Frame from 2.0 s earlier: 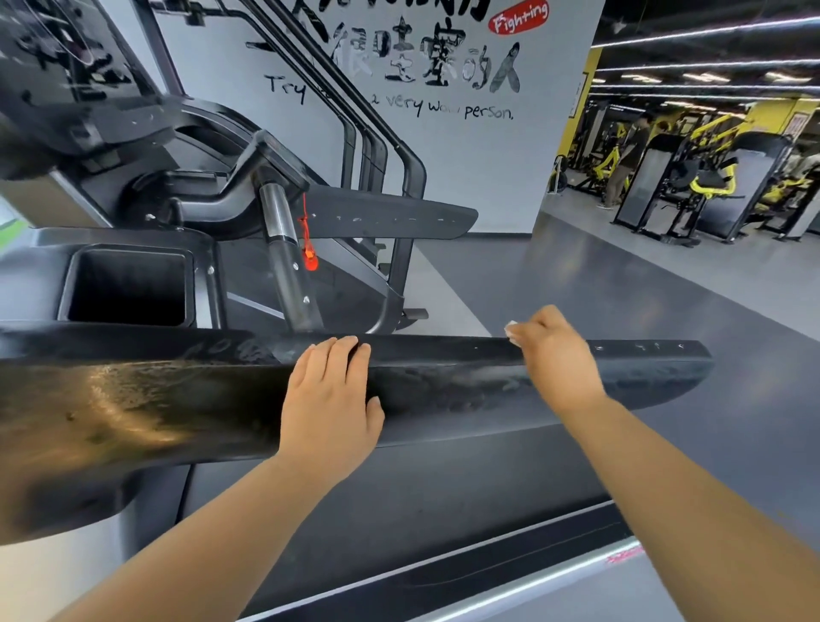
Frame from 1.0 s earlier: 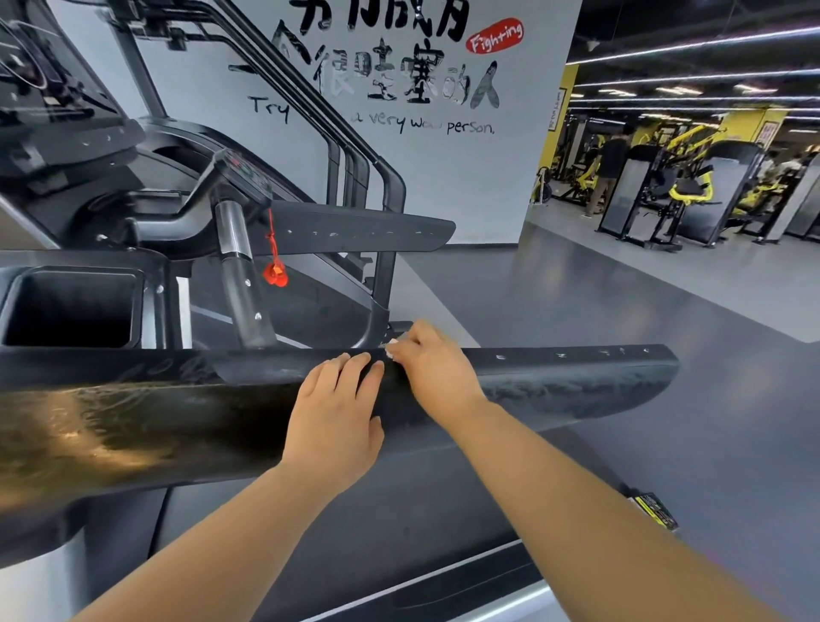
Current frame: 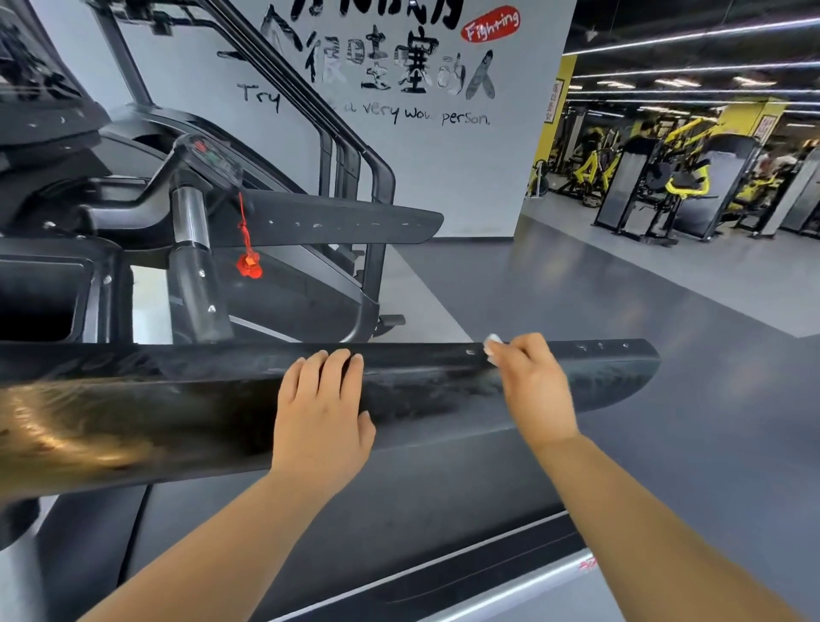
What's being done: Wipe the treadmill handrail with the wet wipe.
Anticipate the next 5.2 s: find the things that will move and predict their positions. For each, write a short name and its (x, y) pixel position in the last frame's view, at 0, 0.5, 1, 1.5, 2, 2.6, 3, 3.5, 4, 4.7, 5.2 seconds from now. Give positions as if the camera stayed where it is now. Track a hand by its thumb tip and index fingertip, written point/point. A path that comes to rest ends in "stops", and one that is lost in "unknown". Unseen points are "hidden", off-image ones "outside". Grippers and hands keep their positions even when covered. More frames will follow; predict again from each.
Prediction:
white wet wipe: (492, 342) (446, 345) (417, 342) (420, 345) (487, 335) (523, 337) (466, 341) (477, 347) (578, 338) (553, 332) (554, 349)
left hand: (354, 422)/(343, 368) (359, 415)/(342, 368) (392, 415)/(377, 365) (401, 421)/(392, 367) (425, 402)/(407, 360) (430, 423)/(420, 366) (428, 423)/(419, 363) (468, 394)/(438, 364) (456, 408)/(449, 361) (455, 410)/(449, 361) (470, 396)/(452, 360)
right hand: (484, 350)/(507, 366) (455, 362)/(442, 354) (426, 353)/(422, 353) (427, 354)/(428, 365) (501, 349)/(491, 345) (541, 349)/(532, 348) (477, 361)/(472, 353) (492, 356)/(484, 348) (588, 343)/(580, 341) (572, 334)/(561, 342) (566, 352)/(559, 347)

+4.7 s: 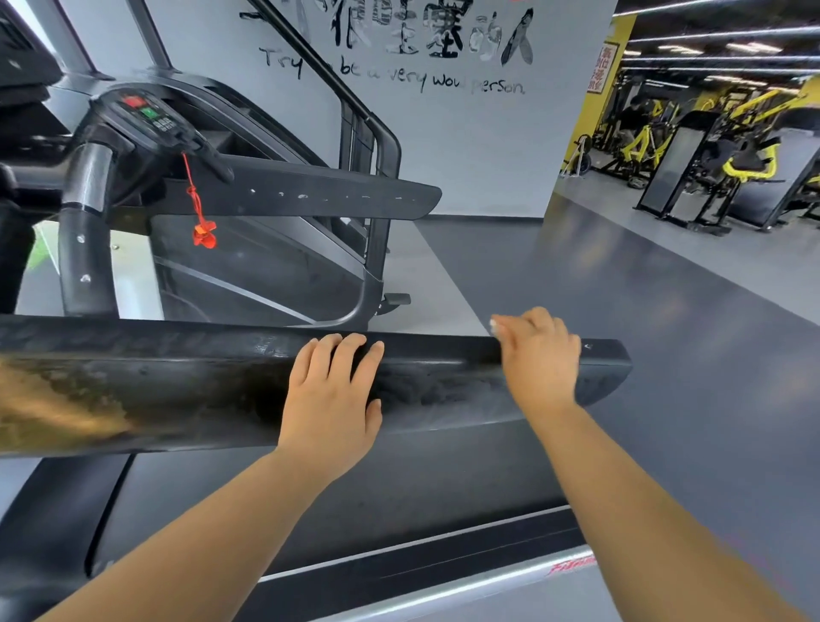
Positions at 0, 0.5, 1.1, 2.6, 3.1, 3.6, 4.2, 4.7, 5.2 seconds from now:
white wet wipe: (495, 326) (494, 346) (458, 337) (507, 340) (527, 327) (635, 328) (623, 341) (610, 339) (651, 392)
left hand: (364, 406)/(363, 351) (374, 393)/(365, 351) (414, 404)/(409, 351) (459, 387)/(448, 349) (507, 377)/(490, 339) (525, 381)/(499, 354) (525, 382)/(496, 353) (573, 397)/(551, 365) (666, 411)/(654, 391)
right hand: (516, 329)/(504, 338) (508, 349)/(498, 344) (468, 339)/(461, 349) (518, 347)/(510, 346) (545, 340)/(530, 348) (651, 345)/(638, 343) (638, 357)/(628, 352) (621, 353)/(614, 338) (658, 394)/(646, 391)

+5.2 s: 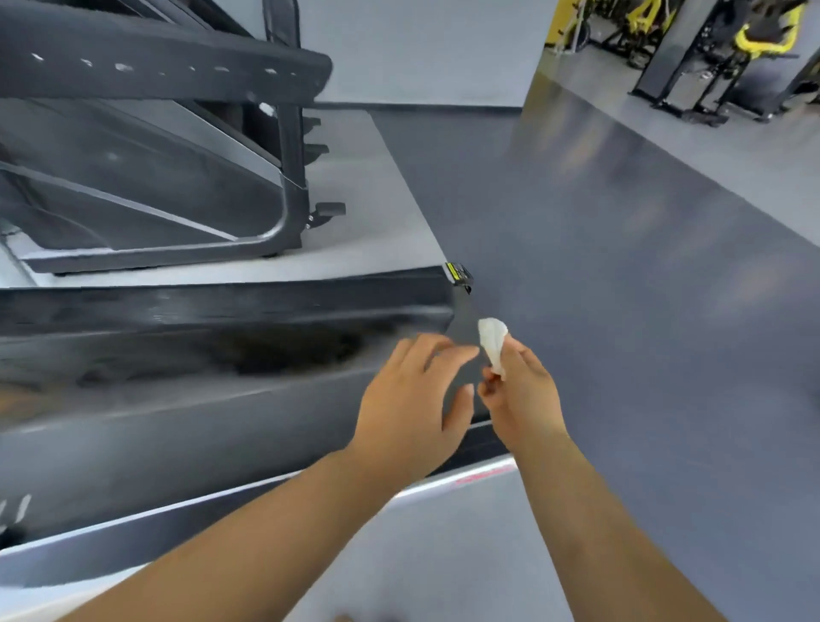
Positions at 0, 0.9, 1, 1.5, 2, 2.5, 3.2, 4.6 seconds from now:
white wet wipe: (493, 341) (616, 302) (606, 297) (524, 186) (444, 51) (362, 19) (299, 161) (312, 312)
left hand: (468, 382)/(472, 349) (609, 287)/(612, 285) (600, 282)/(602, 280) (513, 182)/(511, 180) (432, 47)/(442, 48) outside/(352, 15) (302, 153)/(293, 168) (419, 281)/(368, 284)
right hand: (501, 344)/(487, 341) (618, 291)/(614, 291) (608, 289)/(609, 288) (529, 176)/(530, 172) (452, 48)/(450, 46) (357, 15)/(343, 33) (274, 153)/(272, 157) (341, 281)/(311, 356)

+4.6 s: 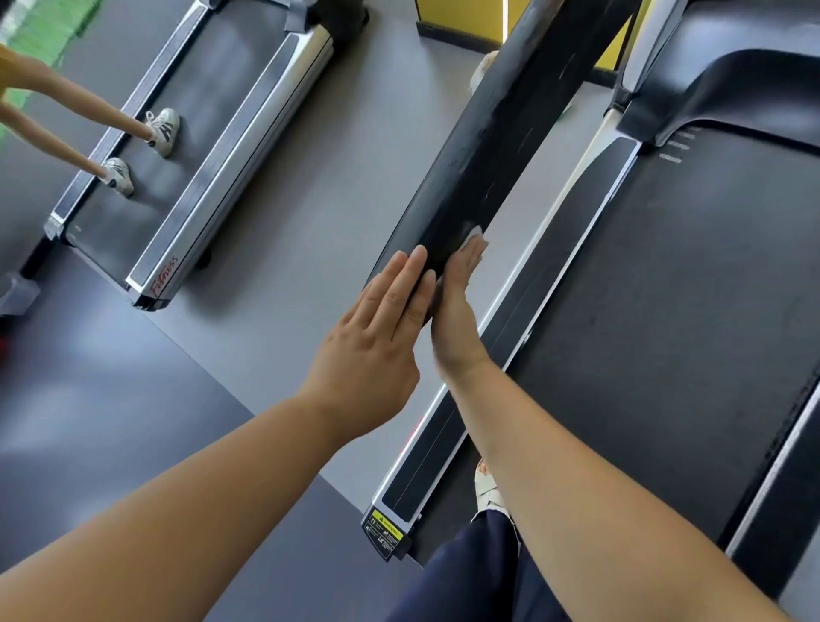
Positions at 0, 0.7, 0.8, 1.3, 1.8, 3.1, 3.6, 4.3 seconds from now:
white wet wipe: (473, 237) (467, 233) (454, 247) (482, 216) (487, 206) (480, 202) (516, 147) (505, 166)
left hand: (407, 340)/(424, 268) (416, 318)/(411, 255) (420, 316)/(411, 257) (439, 297)/(417, 254) (467, 274)/(439, 199) (476, 248)/(426, 214) (471, 245)/(423, 208) (476, 229)/(432, 206)
right hand: (447, 246)/(458, 235) (433, 258)/(460, 231) (423, 284)/(451, 246) (454, 222)/(475, 206) (457, 214)/(467, 211) (431, 230)/(457, 207) (503, 142)/(518, 142) (480, 180)/(505, 162)

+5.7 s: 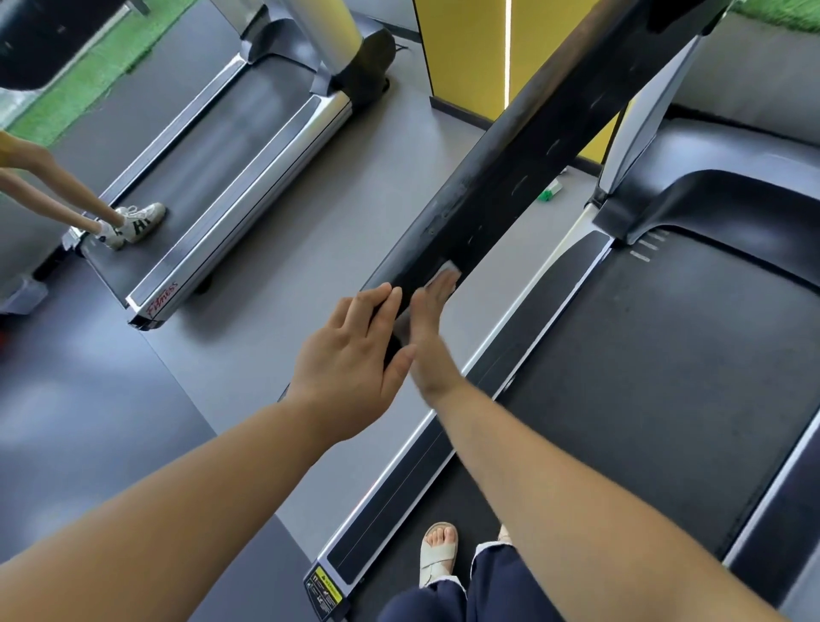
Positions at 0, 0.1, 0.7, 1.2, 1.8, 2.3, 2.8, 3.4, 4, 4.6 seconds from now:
white wet wipe: (442, 274) (462, 253) (490, 213) (485, 228) (488, 221) (516, 186) (541, 156) (535, 166) (522, 187) (567, 134)
left hand: (410, 336)/(384, 300) (412, 331)/(381, 300) (425, 296)/(408, 258) (441, 275)/(424, 253) (459, 238)/(443, 212) (461, 236)/(449, 209) (461, 235)/(447, 209) (511, 199)/(491, 174) (529, 199)/(505, 153) (522, 183)/(494, 168)
right hand: (416, 283)/(444, 266) (459, 238)/(482, 232) (466, 217)/(486, 216) (459, 231)/(465, 228) (464, 223)/(491, 218) (492, 182)/(516, 179) (520, 145)/(542, 153) (506, 168)/(519, 170) (479, 199)/(480, 195) (567, 104)/(569, 130)

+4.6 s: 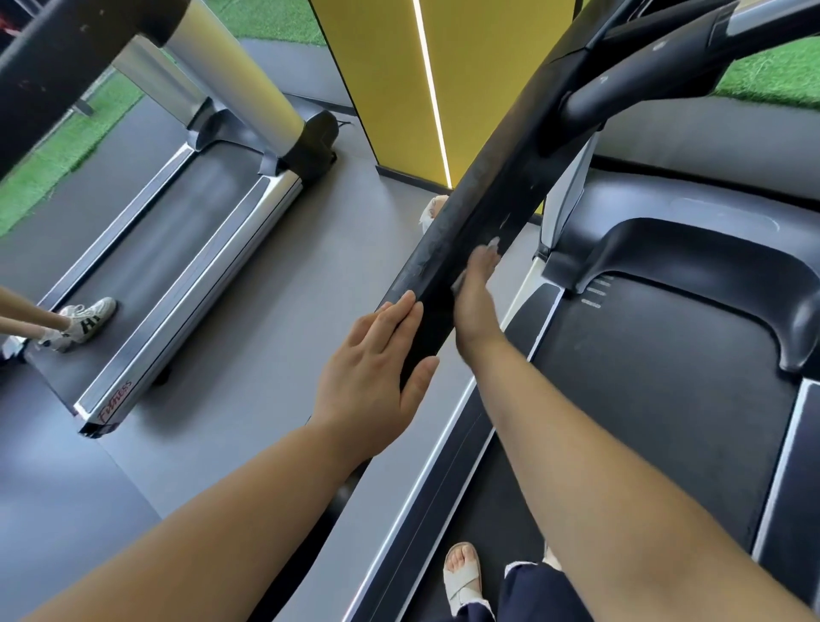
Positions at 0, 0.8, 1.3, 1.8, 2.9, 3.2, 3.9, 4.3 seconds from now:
white wet wipe: (482, 255) (463, 289) (481, 269) (501, 228) (535, 171) (513, 216) (532, 175) (526, 179)
left hand: (432, 342)/(411, 308) (447, 319)/(414, 294) (467, 277)/(448, 254) (466, 270)/(451, 252) (490, 218)/(469, 195) (496, 230)/(476, 202) (508, 224)/(479, 197) (510, 215)/(479, 194)
right hand: (472, 241)/(486, 243) (439, 293)/(448, 285) (462, 263)/(451, 267) (475, 228)/(476, 228) (519, 160)/(535, 165) (489, 214)/(485, 216) (515, 179)/(525, 174) (514, 186)/(531, 165)

